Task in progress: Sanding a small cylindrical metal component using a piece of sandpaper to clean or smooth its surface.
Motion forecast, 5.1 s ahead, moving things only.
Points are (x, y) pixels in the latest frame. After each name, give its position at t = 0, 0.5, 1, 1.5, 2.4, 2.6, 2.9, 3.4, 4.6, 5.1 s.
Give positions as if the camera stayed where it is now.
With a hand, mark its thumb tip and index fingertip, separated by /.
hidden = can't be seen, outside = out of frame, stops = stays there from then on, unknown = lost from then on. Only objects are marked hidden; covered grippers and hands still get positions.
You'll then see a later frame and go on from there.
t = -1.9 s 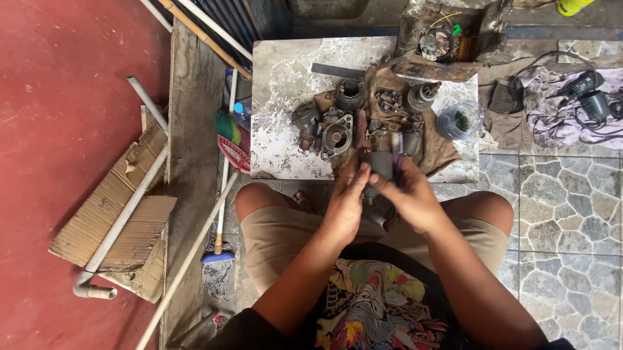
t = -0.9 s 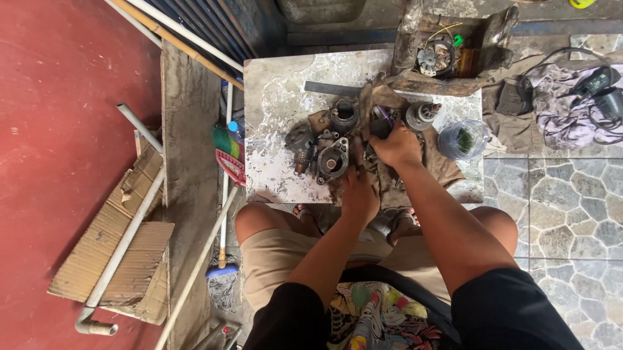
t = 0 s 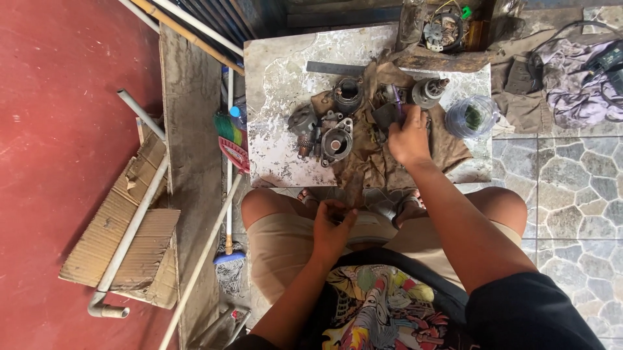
small cylindrical metal plunger: hidden hidden hidden hidden hidden hidden hidden hidden (323, 170) (356, 218)
reddish piece of sandpaper: (352, 191) (347, 190) (346, 190) (367, 187) (357, 213) (363, 209) (373, 203) (401, 199) (403, 199) (410, 219)
purple toothbrush: (398, 105) (368, 120) (362, 123) (363, 139) stops
left hand: (354, 209)/(345, 208) (342, 203)/(339, 198) (348, 204)/(347, 198) (367, 205)/(363, 203) (356, 211)/(353, 212) (361, 209)/(354, 210) (361, 194)/(365, 196) (316, 157)/(313, 154) (319, 178)/(322, 171) (359, 240)/(353, 204)
right hand: (394, 128)/(401, 113) (366, 150)/(372, 139) (359, 160)/(360, 136) (366, 198)/(370, 186) (377, 218)/(370, 196) (362, 216)/(363, 208) (377, 199)/(377, 197) (407, 192)/(405, 195) (407, 200)/(403, 191) (420, 226)/(430, 219)

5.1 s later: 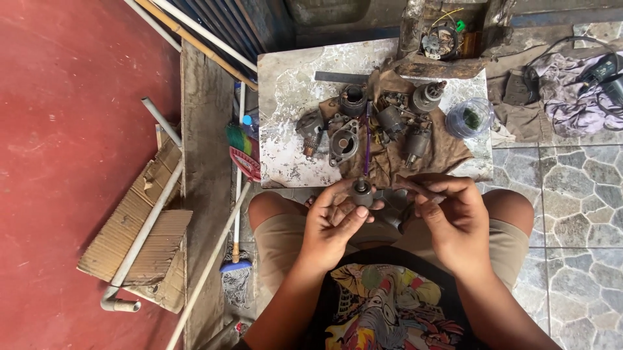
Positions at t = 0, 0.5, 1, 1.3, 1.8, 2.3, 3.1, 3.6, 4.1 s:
small cylindrical metal plunger: (362, 192) (374, 206) (374, 202) (373, 204) (375, 197) (370, 201) (375, 199) (367, 198) (375, 200)
reddish piece of sandpaper: (413, 187) (395, 205) (389, 205) (390, 207) (390, 211) (381, 212) (416, 207) (416, 202) (416, 197)
left hand: (365, 213)/(359, 180) (366, 208)/(374, 190) (371, 211)/(373, 192) (371, 223)/(375, 198) (372, 217)/(370, 183) (369, 220)/(369, 188) (371, 210)/(371, 184) (363, 220)/(362, 191) (373, 215)/(375, 188)
right hand: (423, 199)/(432, 192) (403, 217)/(394, 204) (402, 221)/(389, 207) (394, 236)/(382, 227) (391, 229)/(391, 210) (389, 238)/(385, 222) (418, 215)/(413, 197) (381, 239)/(378, 222) (416, 214)/(419, 192)

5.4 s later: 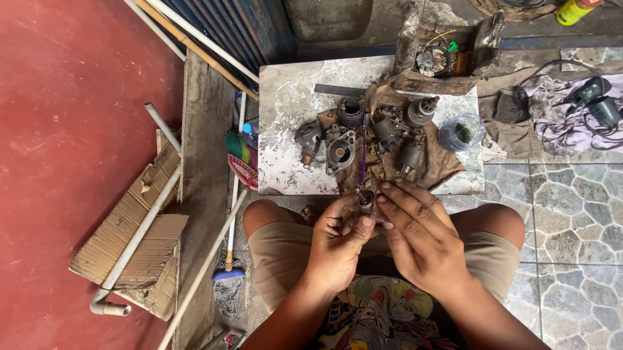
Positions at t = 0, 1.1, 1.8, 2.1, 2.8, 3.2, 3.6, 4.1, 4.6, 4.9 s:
small cylindrical metal plunger: (366, 202) (375, 214) (380, 224) (382, 228) (385, 227) (390, 232) (384, 224) (370, 212) (364, 203) (370, 206)
reddish piece of sandpaper: (382, 214) (402, 204) (404, 208) (399, 212) (409, 212) (409, 214) (417, 216) (444, 204) (407, 204) (398, 210)
left hand: (367, 223)/(365, 197) (372, 229)/(372, 203) (377, 225)/(378, 206) (378, 226)/(380, 208) (378, 226)/(382, 205) (383, 231)/(383, 213) (380, 232)/(380, 212) (356, 218)/(366, 198) (355, 205)/(369, 186) (371, 218)/(369, 192)
right hand: (385, 225)/(382, 202) (391, 211)/(392, 192) (387, 216)/(393, 192) (383, 221)/(387, 201) (390, 217)/(392, 200) (389, 217)/(388, 204) (398, 218)/(396, 205) (434, 205)/(439, 191) (403, 204)/(402, 187) (391, 208)/(397, 188)

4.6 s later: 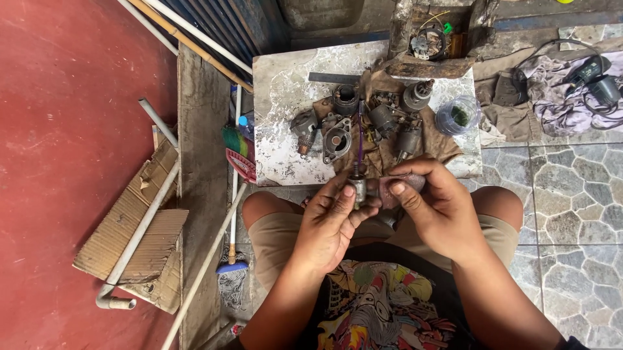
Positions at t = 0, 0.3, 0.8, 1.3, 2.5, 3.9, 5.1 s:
small cylindrical metal plunger: (357, 190) (364, 192) (366, 200) (366, 193) (349, 177) (359, 187) (367, 185)
reddish piece of sandpaper: (400, 188) (391, 194) (391, 195) (390, 194) (422, 178) (384, 198) (382, 193)
left hand: (349, 191)/(362, 172) (365, 204)/(363, 178) (366, 205)/(368, 186) (364, 199)/(364, 178) (343, 182)/(349, 166) (353, 188)/(347, 176) (358, 192)/(361, 174)
right hand: (396, 188)/(394, 171) (384, 193)/(390, 172) (371, 198)/(380, 185) (373, 197)/(379, 183) (420, 165)/(424, 158) (385, 202)/(384, 193) (382, 184)/(374, 179)

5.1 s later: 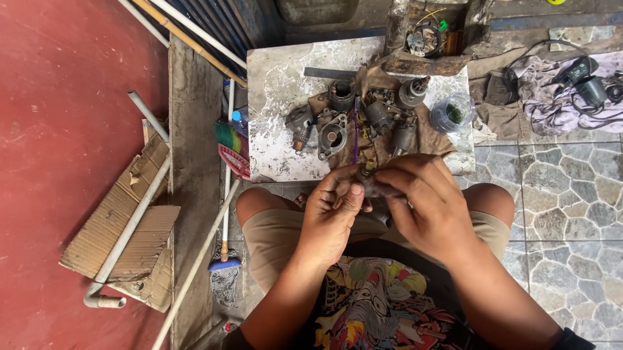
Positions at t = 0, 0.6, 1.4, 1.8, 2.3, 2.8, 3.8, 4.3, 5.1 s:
small cylindrical metal plunger: (366, 181) (359, 179) (366, 183) (372, 190) (374, 190) (374, 190) (354, 170) (353, 177) (359, 176)
reddish piece of sandpaper: (384, 188) (385, 182) (407, 173) (393, 178) (397, 176) (397, 179) (402, 164) (405, 163) (374, 169)
left hand: (357, 187)/(360, 169) (358, 188)/(360, 162) (363, 190)/(363, 172) (368, 193)/(369, 176) (372, 194)/(372, 175) (372, 192)/(373, 174) (342, 168)/(353, 150) (333, 166)/(363, 157) (356, 179)/(350, 164)
right hand: (383, 179)/(375, 174) (399, 185)/(377, 174) (395, 171)/(388, 159) (378, 181)/(380, 169) (383, 179)/(384, 168) (380, 181)/(381, 173) (399, 166)/(402, 145) (403, 163)/(404, 147) (377, 178)/(371, 163)

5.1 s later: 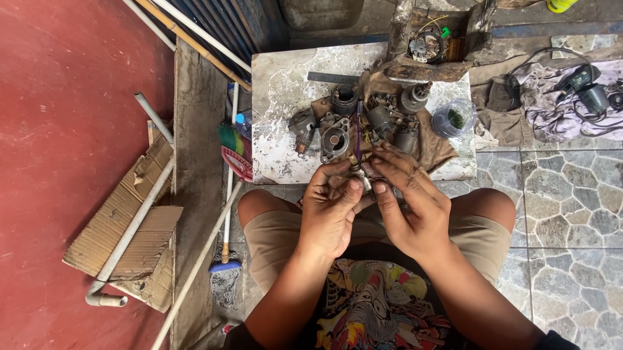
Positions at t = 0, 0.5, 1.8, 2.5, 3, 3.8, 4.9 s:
small cylindrical metal plunger: (360, 179) (359, 178) (362, 187) (360, 186) (359, 183) (354, 183) (375, 191)
reddish piece of sandpaper: (375, 171) (372, 174) (376, 181) (372, 187) (389, 179) (413, 167) (405, 190)
left hand: (357, 182)/(351, 167) (355, 180)/(351, 168) (356, 189)/(353, 175) (355, 193)/(352, 180) (355, 191)/(353, 177) (346, 178)/(356, 163) (380, 207)/(368, 179)
right hand: (378, 180)/(372, 165) (378, 186)/(368, 173) (384, 197)/(372, 188) (379, 205)/(367, 193) (369, 208)/(359, 202) (427, 168)/(419, 156) (387, 191)/(394, 178)

